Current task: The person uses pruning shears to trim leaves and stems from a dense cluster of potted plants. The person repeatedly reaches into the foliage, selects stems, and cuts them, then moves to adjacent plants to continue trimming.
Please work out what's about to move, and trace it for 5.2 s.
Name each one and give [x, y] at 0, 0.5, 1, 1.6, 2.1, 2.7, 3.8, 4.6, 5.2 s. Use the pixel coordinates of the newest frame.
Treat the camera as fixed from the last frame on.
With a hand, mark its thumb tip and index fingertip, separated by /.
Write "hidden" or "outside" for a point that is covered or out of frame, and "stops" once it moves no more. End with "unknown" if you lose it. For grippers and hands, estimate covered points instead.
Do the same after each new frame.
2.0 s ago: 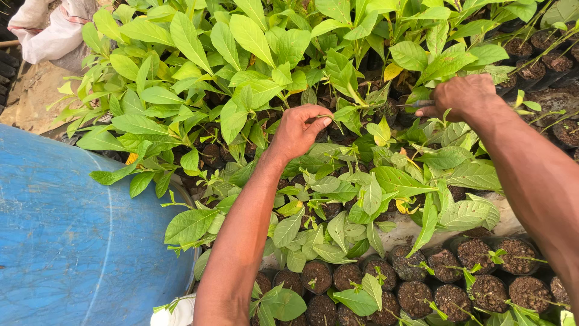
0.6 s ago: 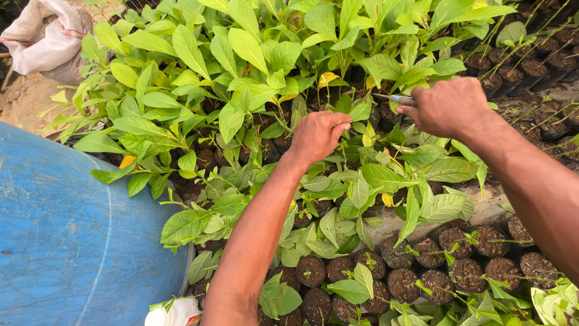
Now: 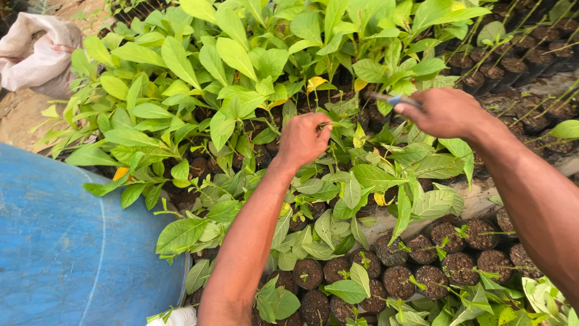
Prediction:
blue-handled pruning shears: [398, 101] [431, 138] [412, 125] [413, 91] [409, 96] [409, 99] [407, 95] [404, 96] [409, 97]
left hand: [331, 126]/[332, 121] [378, 131]/[390, 121] [383, 124]/[398, 107] [375, 102]/[377, 59] [381, 99]/[366, 67] [377, 104]/[372, 70] [383, 109]/[396, 64] [373, 107]/[390, 43] [379, 109]/[383, 52]
right hand: [398, 110]/[411, 118] [440, 145]/[449, 148] [421, 127]/[428, 139] [415, 100]/[422, 92] [420, 107]/[417, 96] [411, 105]/[418, 97] [404, 109]/[418, 101] [405, 107]/[416, 102] [407, 107]/[420, 104]

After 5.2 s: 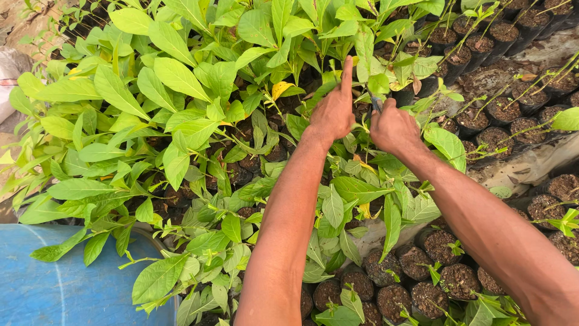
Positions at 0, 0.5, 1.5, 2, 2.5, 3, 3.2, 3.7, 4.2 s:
blue-handled pruning shears: [376, 103] [385, 107] [369, 113] [374, 106] [376, 106] [363, 117] [366, 125] [359, 120] [315, 104]
left hand: [347, 118]/[342, 57] [381, 112]/[383, 90] [356, 124]/[359, 106] [357, 123]/[360, 107] [345, 147]/[357, 119] [339, 145]/[351, 122] [345, 157]/[339, 148] [309, 148]/[307, 133] [255, 160]/[242, 144]
right hand: [375, 114]/[390, 109] [383, 114]/[383, 112] [371, 115]/[366, 116] [373, 108]/[369, 110] [378, 118]/[386, 111] [360, 135]/[367, 139] [370, 141]/[377, 142] [364, 128]/[368, 127] [319, 120]/[321, 115]

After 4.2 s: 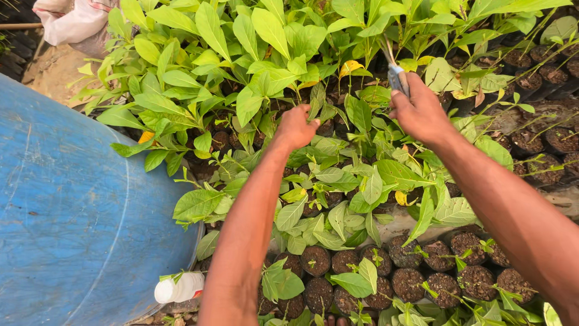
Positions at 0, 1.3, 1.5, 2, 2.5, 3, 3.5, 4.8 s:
blue-handled pruning shears: [396, 76] [381, 78] [379, 76] [387, 64] [390, 68] [386, 65] [381, 67] [386, 52]
left hand: [317, 122]/[308, 106] [341, 109]/[343, 95] [341, 110]/[343, 92] [350, 88]/[370, 50] [342, 98]/[345, 61] [335, 75]/[352, 37] [345, 68]/[365, 37] [328, 89]/[339, 79]
right hand: [397, 92]/[397, 89] [380, 84]/[386, 87] [380, 85]/[385, 87] [387, 71]/[395, 69] [392, 73]/[402, 79] [387, 74]/[396, 65] [380, 76]/[393, 73] [383, 61]/[410, 61]

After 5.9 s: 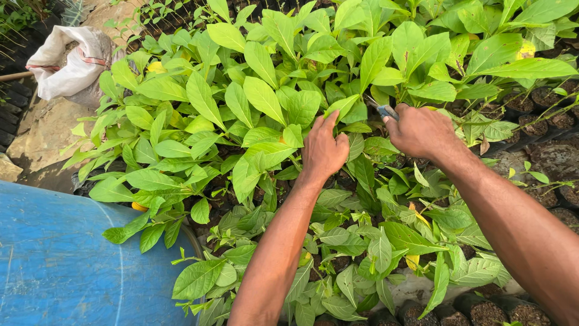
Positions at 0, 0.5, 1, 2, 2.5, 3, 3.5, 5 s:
blue-handled pruning shears: [385, 111] [381, 112] [380, 114] [388, 100] [389, 123] [367, 137] [349, 140] [363, 138]
left hand: [339, 138]/[332, 112] [338, 141]/[333, 115] [338, 145]/[333, 118] [394, 191]/[399, 183] [362, 155]/[359, 129] [313, 135]/[306, 116] [314, 149]/[312, 131] [318, 177]/[321, 169]
right hand: [387, 120]/[400, 120] [382, 121]/[395, 121] [381, 122]/[395, 123] [390, 113]/[409, 109] [393, 135]/[407, 133] [370, 144]/[384, 141] [350, 148]/[365, 141] [364, 147]/[382, 141]

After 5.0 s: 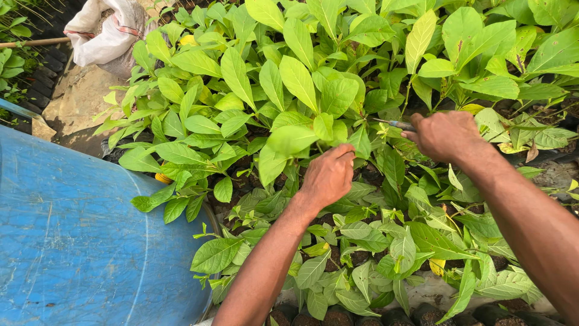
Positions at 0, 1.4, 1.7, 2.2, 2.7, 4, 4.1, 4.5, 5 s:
left hand: [349, 161]/[352, 154] [342, 174]/[342, 168] [343, 174]/[344, 165] [343, 178]/[345, 168] [346, 177]/[348, 169] [357, 151]/[359, 117] [353, 150]/[359, 117] [352, 144]/[359, 118] [343, 148]/[344, 138]
right hand: [402, 134]/[420, 130] [408, 125]/[416, 110] [407, 133]/[428, 120] [404, 135]/[427, 122] [398, 129]/[424, 118] [394, 140]/[404, 142] [395, 142]/[402, 142] [391, 137]/[402, 147] [400, 137]/[409, 144]

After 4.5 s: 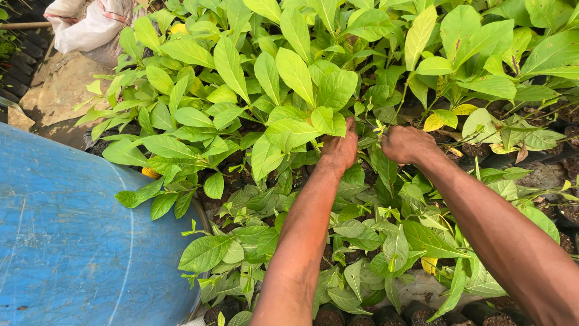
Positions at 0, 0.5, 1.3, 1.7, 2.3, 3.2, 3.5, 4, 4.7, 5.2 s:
blue-handled pruning shears: [385, 132] [391, 133] [372, 151] [372, 149] [366, 137] [364, 136] [365, 138] [372, 137] [372, 143] [375, 138]
left hand: [344, 145]/[352, 118] [335, 148]/[336, 138] [326, 159]/[335, 144] [348, 159]/[330, 168] [330, 158]/[335, 136] [330, 159]/[335, 136] [332, 157]/[335, 137] [347, 154]/[351, 138] [337, 154]/[342, 143] [366, 149]/[372, 121]
right hand: [384, 138]/[394, 149] [393, 139]/[401, 146] [394, 170]/[395, 166] [390, 168]/[388, 158] [365, 149]/[378, 144] [366, 145]/[377, 145] [366, 146]/[377, 144] [373, 144]/[384, 143] [375, 150]/[382, 147] [379, 147]/[385, 145]

